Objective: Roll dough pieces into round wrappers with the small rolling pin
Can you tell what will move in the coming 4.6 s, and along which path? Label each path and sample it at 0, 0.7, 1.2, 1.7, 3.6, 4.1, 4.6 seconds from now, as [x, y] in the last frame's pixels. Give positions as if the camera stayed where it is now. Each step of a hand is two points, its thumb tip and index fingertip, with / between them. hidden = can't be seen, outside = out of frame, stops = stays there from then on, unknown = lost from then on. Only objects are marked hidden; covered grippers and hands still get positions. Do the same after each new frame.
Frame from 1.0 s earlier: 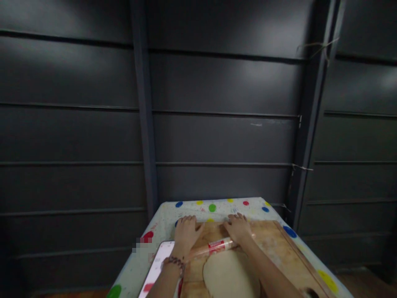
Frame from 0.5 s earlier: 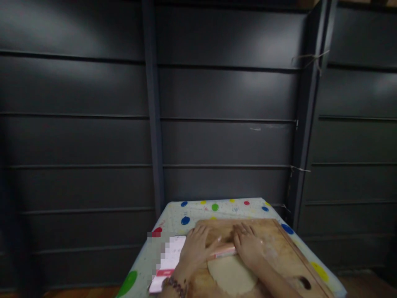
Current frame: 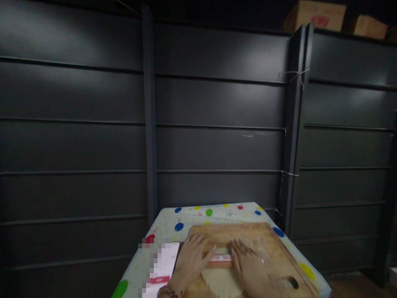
wooden rolling pin with red label: [220, 261] [219, 246] [215, 244] [218, 249] [264, 242] [264, 242] [261, 243]
flat round dough wrapper: [223, 278] [225, 272] [225, 269] [224, 273] hidden [222, 255] hidden
left hand: [211, 247]/[212, 241] [209, 220]/[208, 218] [207, 215]/[205, 217] [207, 228]/[207, 229] unknown
right hand: [235, 254]/[231, 244] [230, 231]/[228, 228] [227, 224]/[229, 220] [230, 237]/[226, 236] [266, 245]/[263, 241] stops

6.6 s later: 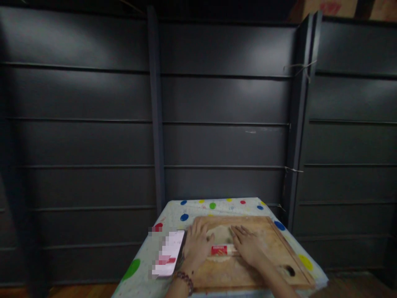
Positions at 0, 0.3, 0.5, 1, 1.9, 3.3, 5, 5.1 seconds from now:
wooden rolling pin with red label: [221, 251] [221, 238] [220, 237] [222, 238] [223, 249] [221, 247] stops
left hand: [209, 235]/[209, 226] [208, 218]/[205, 208] [207, 215]/[203, 207] [211, 219]/[207, 211] [210, 235]/[214, 227] [208, 234]/[212, 220] unknown

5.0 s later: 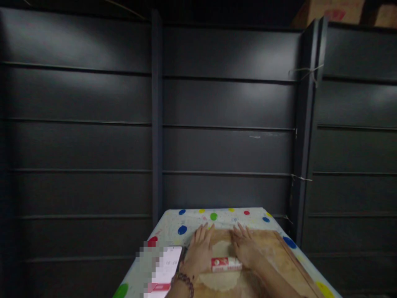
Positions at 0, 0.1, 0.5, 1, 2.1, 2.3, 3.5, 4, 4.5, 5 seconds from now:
wooden rolling pin with red label: [223, 265] [223, 268] [222, 265] [224, 256] [248, 231] [252, 230] [248, 231] [228, 257] [225, 261] [227, 271]
flat round dough wrapper: [221, 266] [221, 269] [220, 266] [221, 265] [222, 261] [222, 256] [219, 261] [222, 267] stops
right hand: [233, 240]/[229, 233] [235, 245]/[229, 235] [232, 245]/[229, 233] [226, 268]/[225, 248] [248, 234]/[247, 228] [251, 232]/[248, 226] [247, 235]/[245, 230] [234, 264]/[233, 257] [236, 234]/[233, 235] [240, 255]/[233, 242]

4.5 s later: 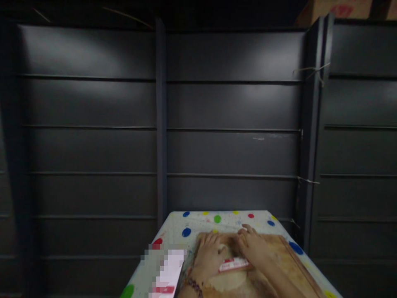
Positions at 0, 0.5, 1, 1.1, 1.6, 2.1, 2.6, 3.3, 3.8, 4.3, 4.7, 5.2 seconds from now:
wooden rolling pin with red label: [230, 265] [231, 276] [229, 269] [230, 282] [230, 279] [230, 269] [230, 263] [228, 259] [226, 257] [227, 258] [227, 262] [231, 287]
flat round dough wrapper: [225, 270] [227, 268] [226, 265] [225, 269] [223, 266] [225, 269] [226, 271] [226, 269] [225, 260] [225, 262] [224, 267] [225, 272]
left hand: [224, 248]/[225, 240] [225, 259]/[226, 246] [227, 259]/[227, 245] [223, 266]/[228, 251] [222, 266]/[230, 251] [223, 254]/[226, 238] [223, 244]/[223, 231] [220, 232]/[218, 222] [214, 223]/[215, 224] [214, 225]/[216, 223] [216, 234]/[217, 232] [225, 274]/[223, 259]
right hand: [241, 237]/[238, 238] [245, 259]/[237, 246] [242, 256]/[236, 241] [243, 263]/[236, 248] [240, 262]/[233, 246] [238, 251]/[231, 239] [236, 243]/[231, 233] [234, 232]/[232, 220] [235, 222]/[235, 219] [236, 224]/[236, 221] [237, 233]/[234, 232] [244, 291]/[235, 267]

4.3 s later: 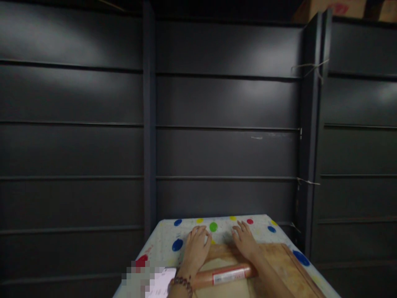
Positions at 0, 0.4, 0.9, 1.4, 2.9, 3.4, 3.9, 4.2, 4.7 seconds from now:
wooden rolling pin with red label: [224, 276] [224, 282] outside outside outside [226, 295] [226, 274] [224, 269] [224, 271]
flat round dough wrapper: [222, 281] [221, 289] outside [222, 294] [224, 292] [223, 288] [222, 285] stops
left hand: [209, 236]/[211, 233] [212, 248]/[213, 245] outside/[220, 281] [219, 272]/[216, 258] [215, 280]/[219, 270] [214, 270]/[215, 257] [211, 240]/[212, 236] [211, 230]/[210, 228] [211, 235]/[209, 230]
right hand: [234, 233]/[233, 229] [236, 245]/[232, 243] outside/[236, 293] outside/[231, 270] [242, 290]/[233, 275] [239, 283]/[232, 272] [235, 244]/[233, 246] [239, 231]/[237, 236] [232, 239]/[232, 241]

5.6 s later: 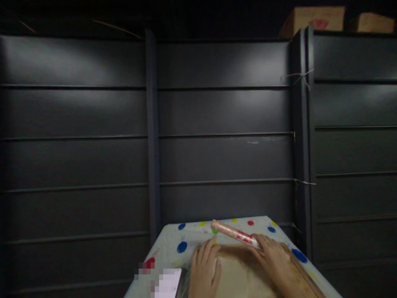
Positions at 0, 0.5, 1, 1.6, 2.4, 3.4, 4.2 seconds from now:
left hand: [214, 264]/[219, 248] [217, 276]/[221, 262] [220, 277]/[220, 263] [220, 279]/[220, 261] [220, 281]/[218, 256] [218, 265]/[219, 263] [207, 257]/[212, 252]

